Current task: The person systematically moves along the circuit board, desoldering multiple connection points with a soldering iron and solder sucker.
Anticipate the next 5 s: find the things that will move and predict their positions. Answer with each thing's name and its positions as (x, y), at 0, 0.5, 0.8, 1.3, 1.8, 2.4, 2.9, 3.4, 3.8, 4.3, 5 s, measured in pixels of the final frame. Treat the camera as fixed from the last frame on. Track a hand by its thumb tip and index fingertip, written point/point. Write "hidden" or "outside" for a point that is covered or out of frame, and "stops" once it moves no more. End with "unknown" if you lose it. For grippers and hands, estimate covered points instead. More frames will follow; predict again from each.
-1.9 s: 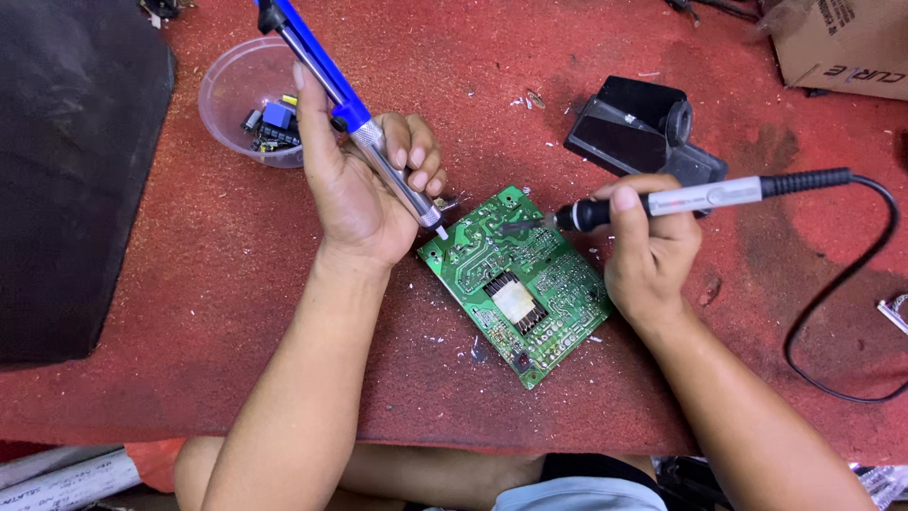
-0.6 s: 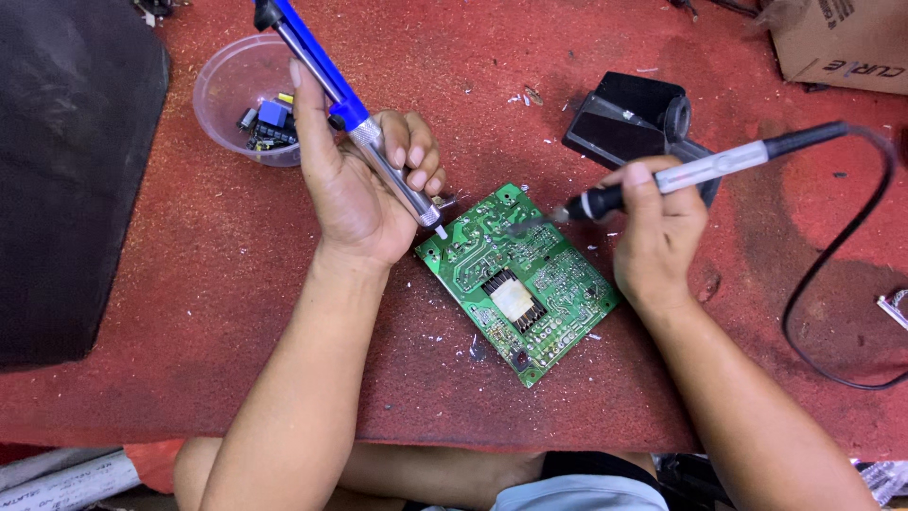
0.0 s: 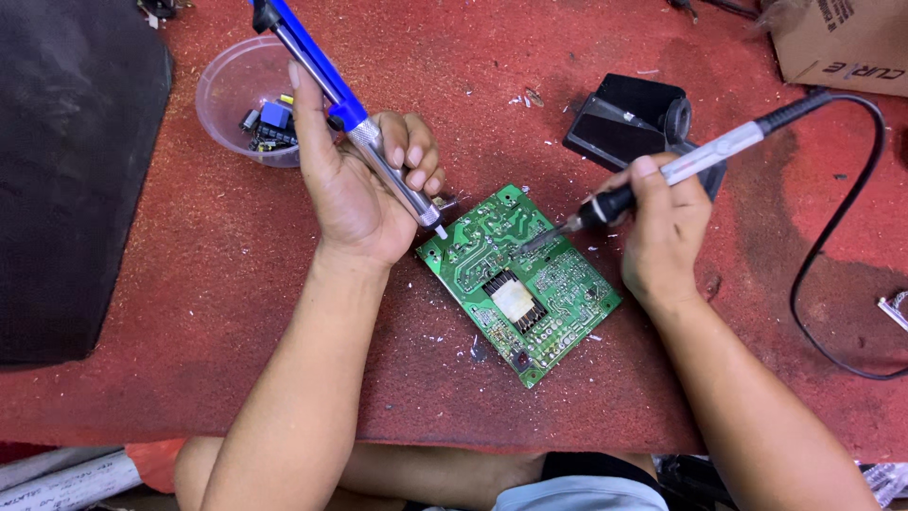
corded soldering iron: (665, 176) (672, 163) (633, 174) (624, 175) (624, 170) (639, 170) (618, 178) (625, 175) (630, 175) (639, 176) (660, 168)
left hand: (293, 77)/(384, 165) (293, 77)/(384, 165) (300, 81)/(390, 168) (302, 84)/(391, 170) (298, 82)/(389, 169) (304, 81)/(397, 148) (317, 86)/(417, 114) (313, 85)/(418, 114) (311, 90)/(418, 122) (313, 92)/(413, 134) (313, 92)/(413, 130)
right hand: (644, 161)/(618, 185) (665, 136)/(659, 156) (608, 157)/(606, 171) (598, 163)/(603, 180) (600, 154)/(599, 176) (634, 144)/(610, 167) (593, 163)/(584, 184) (609, 155)/(596, 179) (613, 156)/(599, 178) (619, 157)/(612, 182) (643, 149)/(633, 171)

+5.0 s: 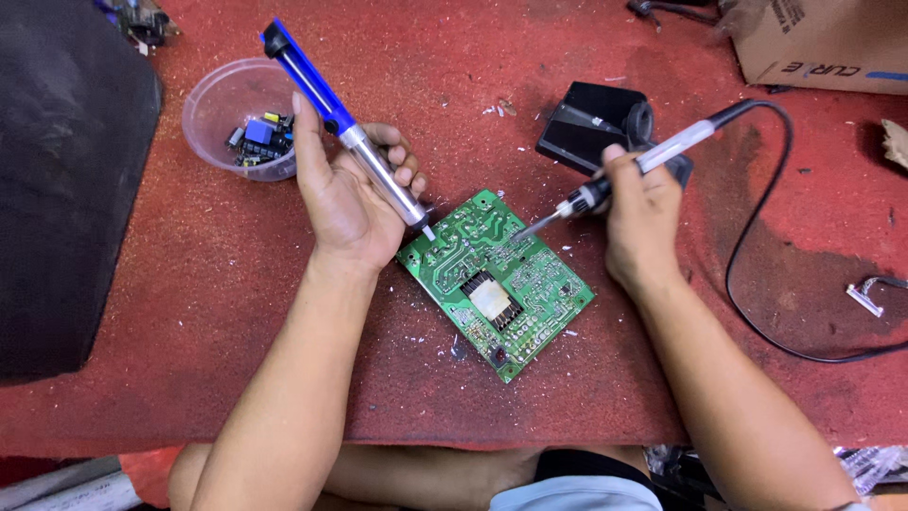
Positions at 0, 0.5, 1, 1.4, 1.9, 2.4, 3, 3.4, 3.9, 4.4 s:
blue and silver solder sucker: (348, 129) (355, 131) (360, 134) (362, 132) (359, 132) (371, 131) (384, 146) stops
corded soldering iron: (631, 169) (618, 175) (640, 170) (648, 168) (639, 173) (631, 173) (647, 172) (647, 170) (621, 178) (605, 183)
left hand: (294, 106)/(391, 139) (304, 108)/(398, 144) (308, 109)/(404, 146) (312, 107)/(405, 146) (309, 107)/(402, 145) (342, 105)/(419, 139) (377, 117)/(417, 123) stops
right hand: (614, 152)/(607, 173) (595, 160)/(589, 186) (618, 153)/(613, 176) (625, 151)/(619, 173) (620, 157)/(615, 176) (603, 162)/(596, 186) (626, 154)/(613, 176) (626, 153)/(614, 173) (593, 165)/(585, 186) (577, 170)/(570, 189)

